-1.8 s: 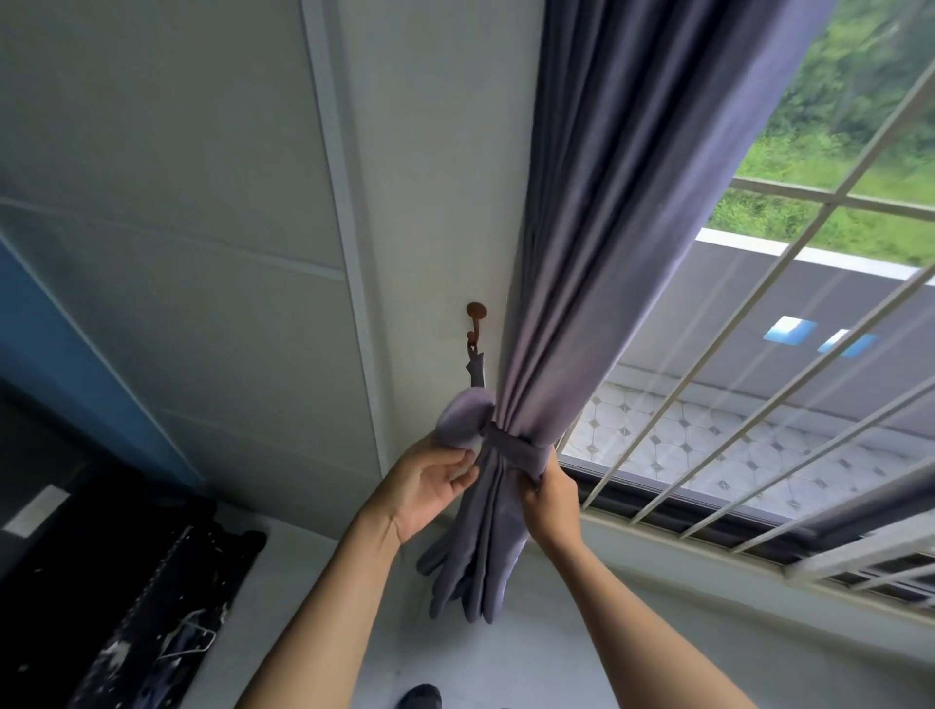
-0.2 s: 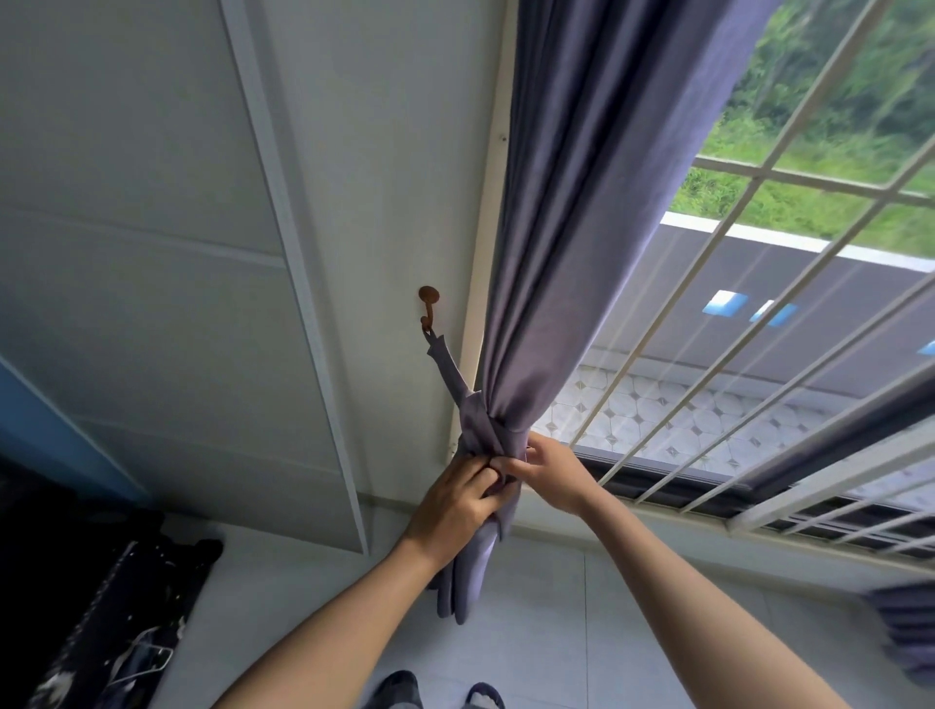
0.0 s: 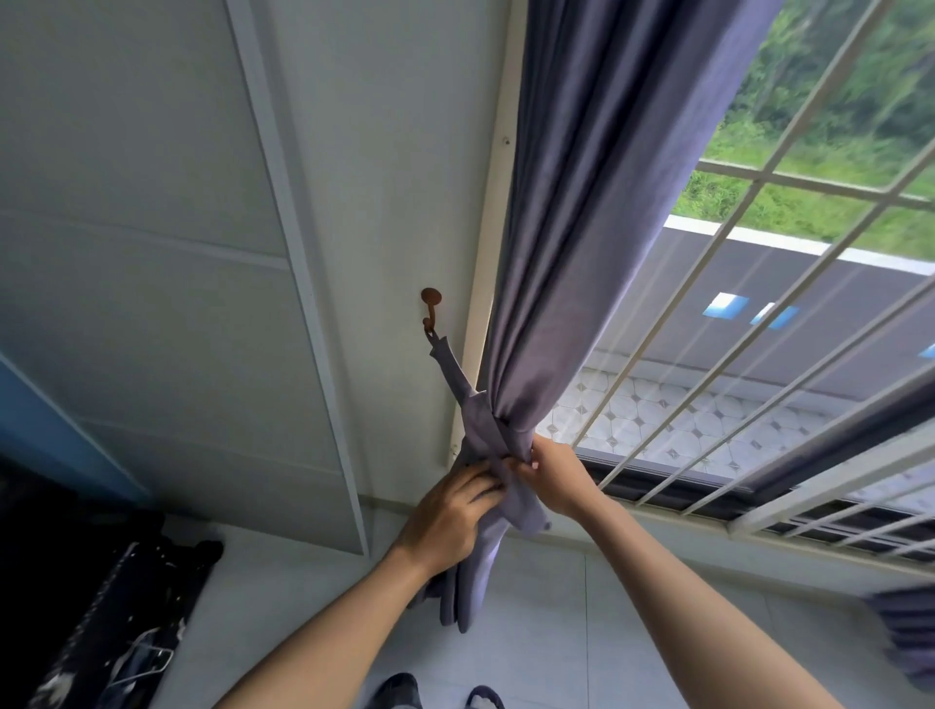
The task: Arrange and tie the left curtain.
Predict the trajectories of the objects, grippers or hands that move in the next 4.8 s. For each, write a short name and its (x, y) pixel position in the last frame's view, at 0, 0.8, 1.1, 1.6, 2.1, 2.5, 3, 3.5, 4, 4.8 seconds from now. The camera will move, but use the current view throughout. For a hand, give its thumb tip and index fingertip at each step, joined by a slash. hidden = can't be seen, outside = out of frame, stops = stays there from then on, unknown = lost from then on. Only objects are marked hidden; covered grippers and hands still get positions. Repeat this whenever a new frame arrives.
purple curtain: (579, 234) (594, 241) (586, 235) (577, 232) (561, 234) (547, 240) (554, 234) (561, 227) stops
purple fabric tieback: (488, 434) (502, 440) (505, 428) (489, 420) (486, 418) (482, 418) (482, 413) (494, 412) (493, 415) (481, 415)
left hand: (488, 495)/(505, 481) (512, 452)/(499, 435) (504, 442)/(480, 439) (496, 453)/(476, 455) (500, 452)/(487, 450) (491, 447)/(483, 438) (465, 438)/(458, 412) (487, 379)/(477, 388) (484, 387)/(488, 388) (471, 373)/(459, 343)
right hand: (510, 462)/(520, 466) (545, 482)/(532, 454) (588, 474)/(597, 487) (556, 396)/(554, 406) (523, 426)/(535, 413) (477, 426)/(510, 396) (499, 426)/(506, 397) (507, 423)/(512, 395) (497, 416)/(501, 407) (492, 440)/(500, 402)

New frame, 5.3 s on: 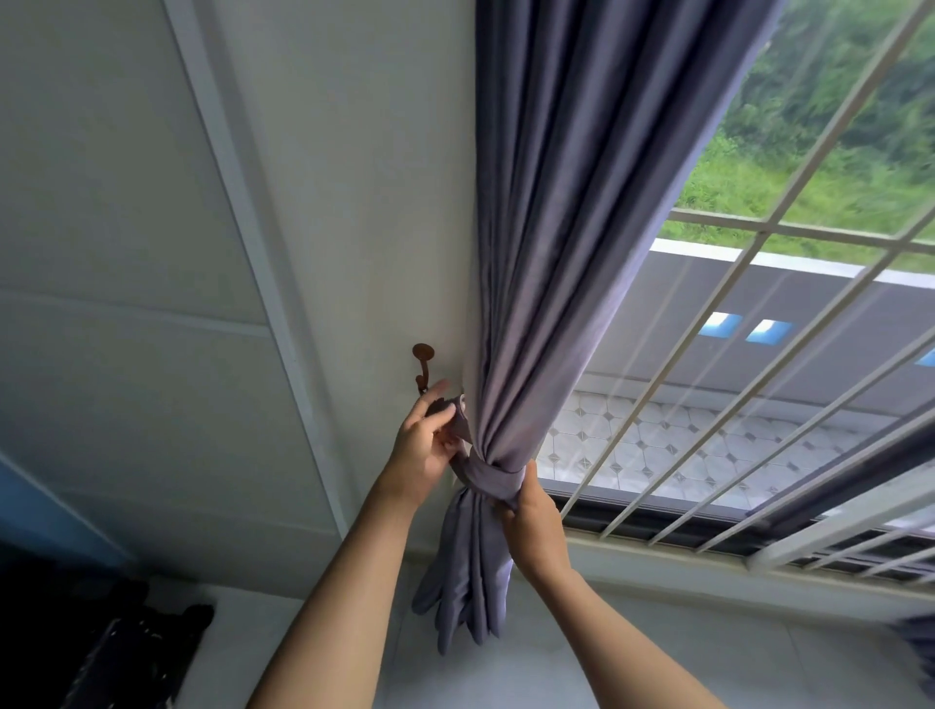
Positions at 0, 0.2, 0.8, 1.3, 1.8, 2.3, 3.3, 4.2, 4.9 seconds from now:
purple curtain: (558, 263) (562, 266) (572, 278) (559, 299) (548, 305) (543, 305) (545, 293) (567, 153) (567, 168)
left hand: (457, 410)/(452, 381) (448, 407)/(441, 383) (425, 395)/(425, 383) (405, 381)/(396, 371) (415, 374)/(417, 365) (422, 380)/(424, 375) (427, 395)/(419, 388) (523, 428)/(494, 406) (524, 450)/(506, 439)
right hand: (503, 500)/(504, 461) (501, 496)/(506, 458) (518, 514)/(514, 501) (514, 530)/(513, 504) (507, 527)/(509, 511) (508, 541)/(511, 524) (513, 509)/(509, 502) (548, 419)/(544, 388) (558, 429)/(545, 436)

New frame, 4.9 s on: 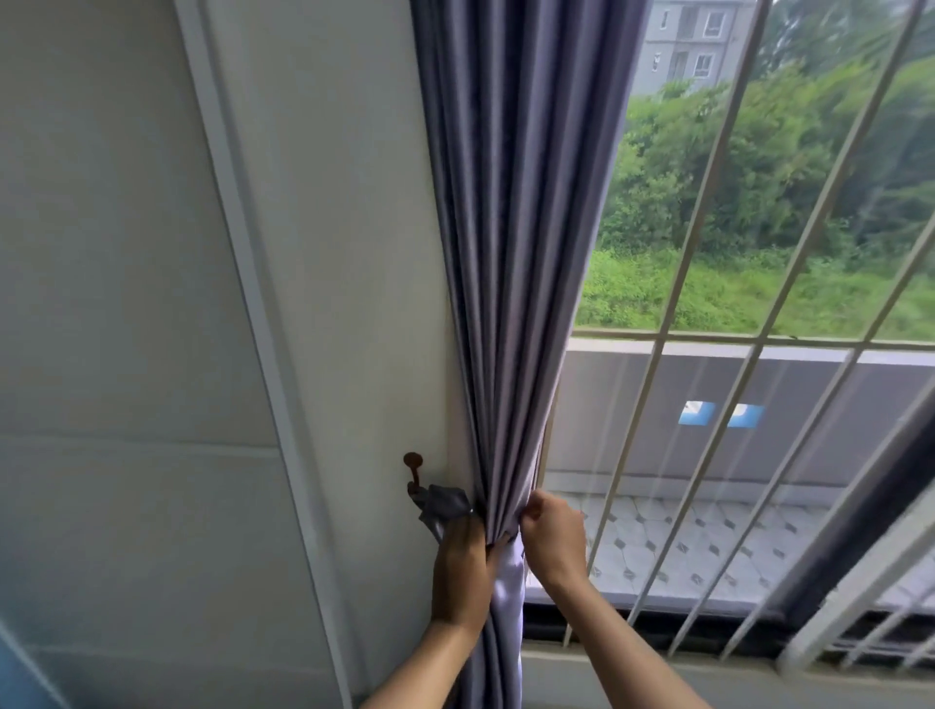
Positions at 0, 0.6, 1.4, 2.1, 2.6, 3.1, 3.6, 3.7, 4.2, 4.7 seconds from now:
purple curtain: (511, 307) (506, 250) (510, 309) (512, 336) (513, 360) (510, 376) (518, 377) (519, 377) (516, 381) (513, 392)
purple fabric tieback: (450, 506) (450, 506) (450, 506) (450, 506) (450, 506) (472, 552) stops
left hand: (507, 543)/(490, 534) (477, 370)/(471, 327) (487, 446)/(478, 432) (486, 554)/(482, 554) (492, 554)/(491, 551) (479, 575)/(475, 570) (470, 593)/(463, 601) (476, 597)/(465, 606) (490, 622)/(486, 610) (484, 591)/(472, 578)
right hand: (533, 518)/(522, 526) (503, 329)/(514, 256) (495, 470)/(506, 459) (517, 602)/(497, 571) (519, 592)/(504, 568) (487, 606)/(484, 571) (484, 589)/(495, 596) (495, 592)/(495, 596) (509, 622)/(518, 623) (517, 614)/(525, 618)

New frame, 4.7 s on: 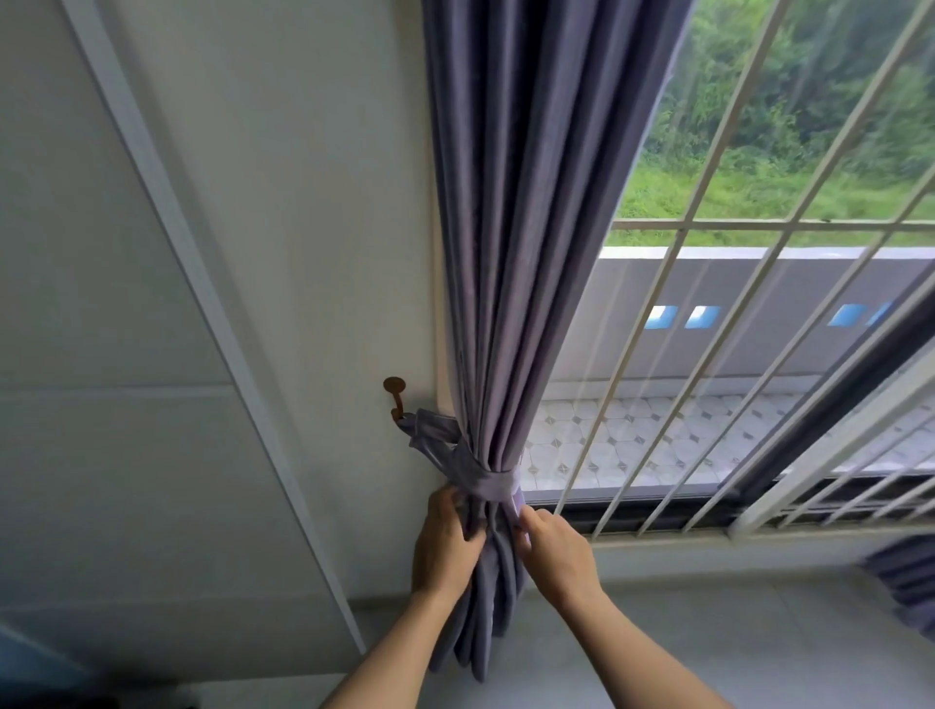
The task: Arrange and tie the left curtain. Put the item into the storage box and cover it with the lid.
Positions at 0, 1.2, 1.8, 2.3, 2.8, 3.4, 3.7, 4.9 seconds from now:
purple curtain: (511, 300) (491, 302) (499, 633) stops
left hand: (485, 510)/(470, 498) (502, 538)/(496, 538) outside outside outside outside outside outside
right hand: (518, 527)/(525, 529) (522, 559)/(537, 547) outside outside outside outside outside outside

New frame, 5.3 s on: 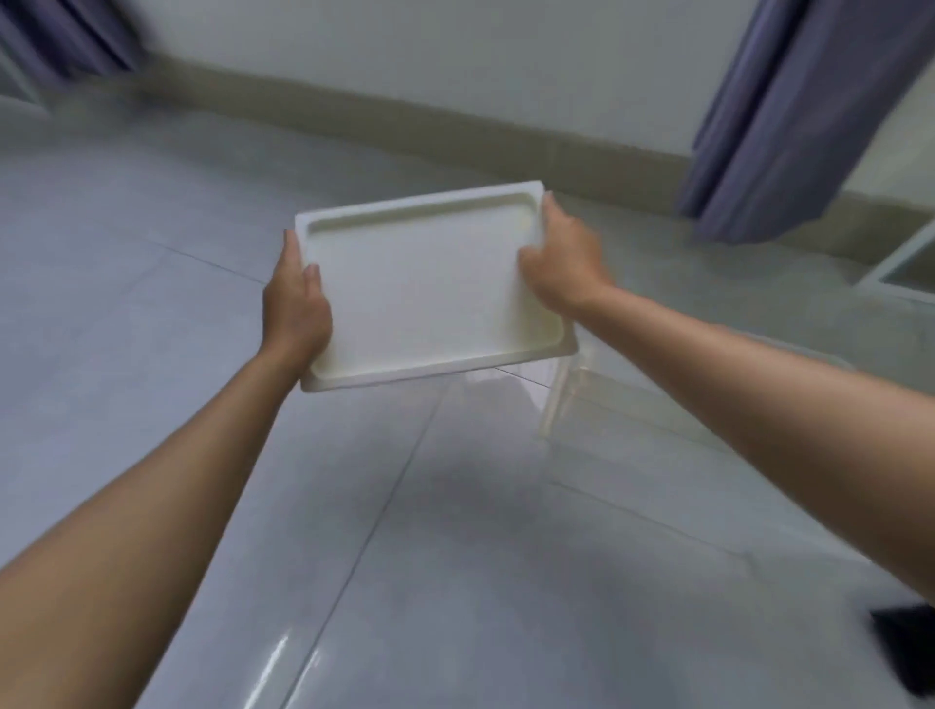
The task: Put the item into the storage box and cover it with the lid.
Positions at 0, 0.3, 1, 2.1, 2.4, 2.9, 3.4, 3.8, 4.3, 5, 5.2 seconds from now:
white plastic lid: (431, 287) (383, 398) (391, 437) hidden hidden (432, 438) stops
beige tube with black cap: outside outside outside outside outside outside (768, 358) (697, 427) (714, 446) stops
lavender handheld mini fan: outside outside outside outside outside outside (809, 387) (748, 434) (744, 416) (756, 456) (756, 456)
left hand: (309, 265)/(288, 224) (275, 385)/(259, 358) (302, 417)/(290, 384) outside outside/(933, 470) outside (768, 346)/(748, 357) (691, 430)/(681, 427) (707, 451)/(699, 448) outside outside
right hand: (531, 246)/(549, 188) (452, 349)/(468, 324) (444, 406)/(461, 365) outside outside outside (809, 391)/(800, 416) (754, 471)/(734, 454) (728, 466)/(722, 426) outside outside

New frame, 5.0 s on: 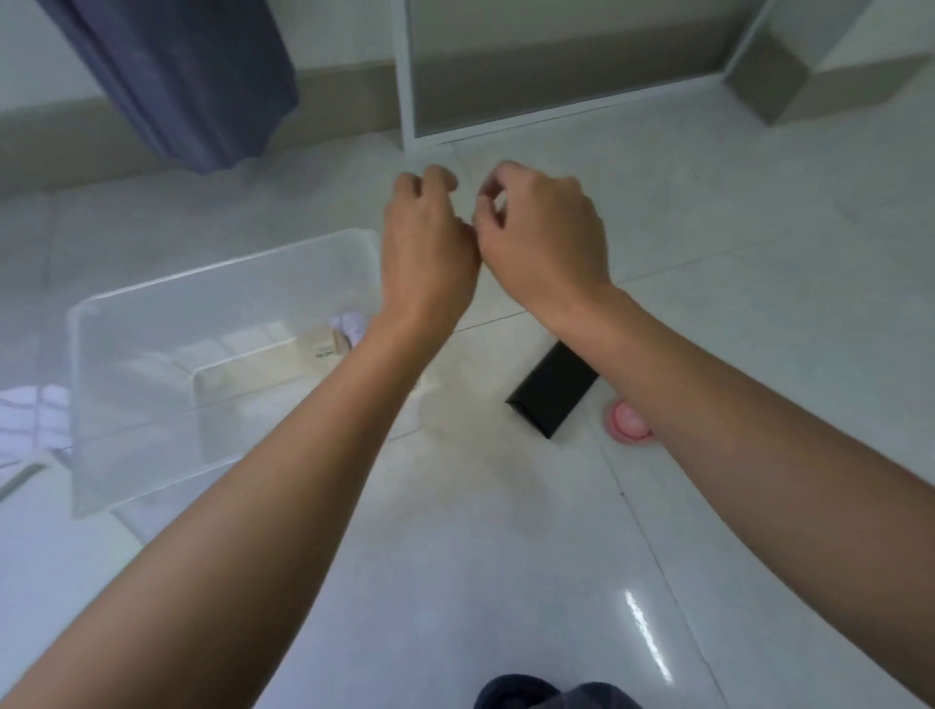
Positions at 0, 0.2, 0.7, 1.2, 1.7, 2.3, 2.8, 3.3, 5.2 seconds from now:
black glasses case: (555, 387) (555, 387) (582, 354) (585, 208) (168, 321) (217, 400) (227, 405) (229, 405) (217, 402)
white bottle with red cap: (653, 377) (653, 377) (643, 355) (606, 261) (290, 305) (294, 365) (266, 363) (275, 386) (280, 387)
round pink jar: (628, 421) (628, 421) (628, 421) (628, 421) hidden hidden hidden hidden (598, 392)
left hand: (452, 217)/(448, 179) (581, 288)/(584, 253) (587, 409)/(579, 322) (604, 246)/(539, 151) (184, 278)/(186, 297) (231, 383)/(217, 405) (241, 416)/(209, 342) (238, 434)/(225, 354) (77, 344)/(73, 332)
right hand: (481, 186)/(482, 191) (604, 265)/(615, 234) (626, 352)/(649, 331) (606, 202)/(603, 208) (257, 261)/(263, 255) (251, 328)/(310, 322) (254, 354)/(242, 347) (300, 412)/(244, 406) (584, 396)/(595, 371)

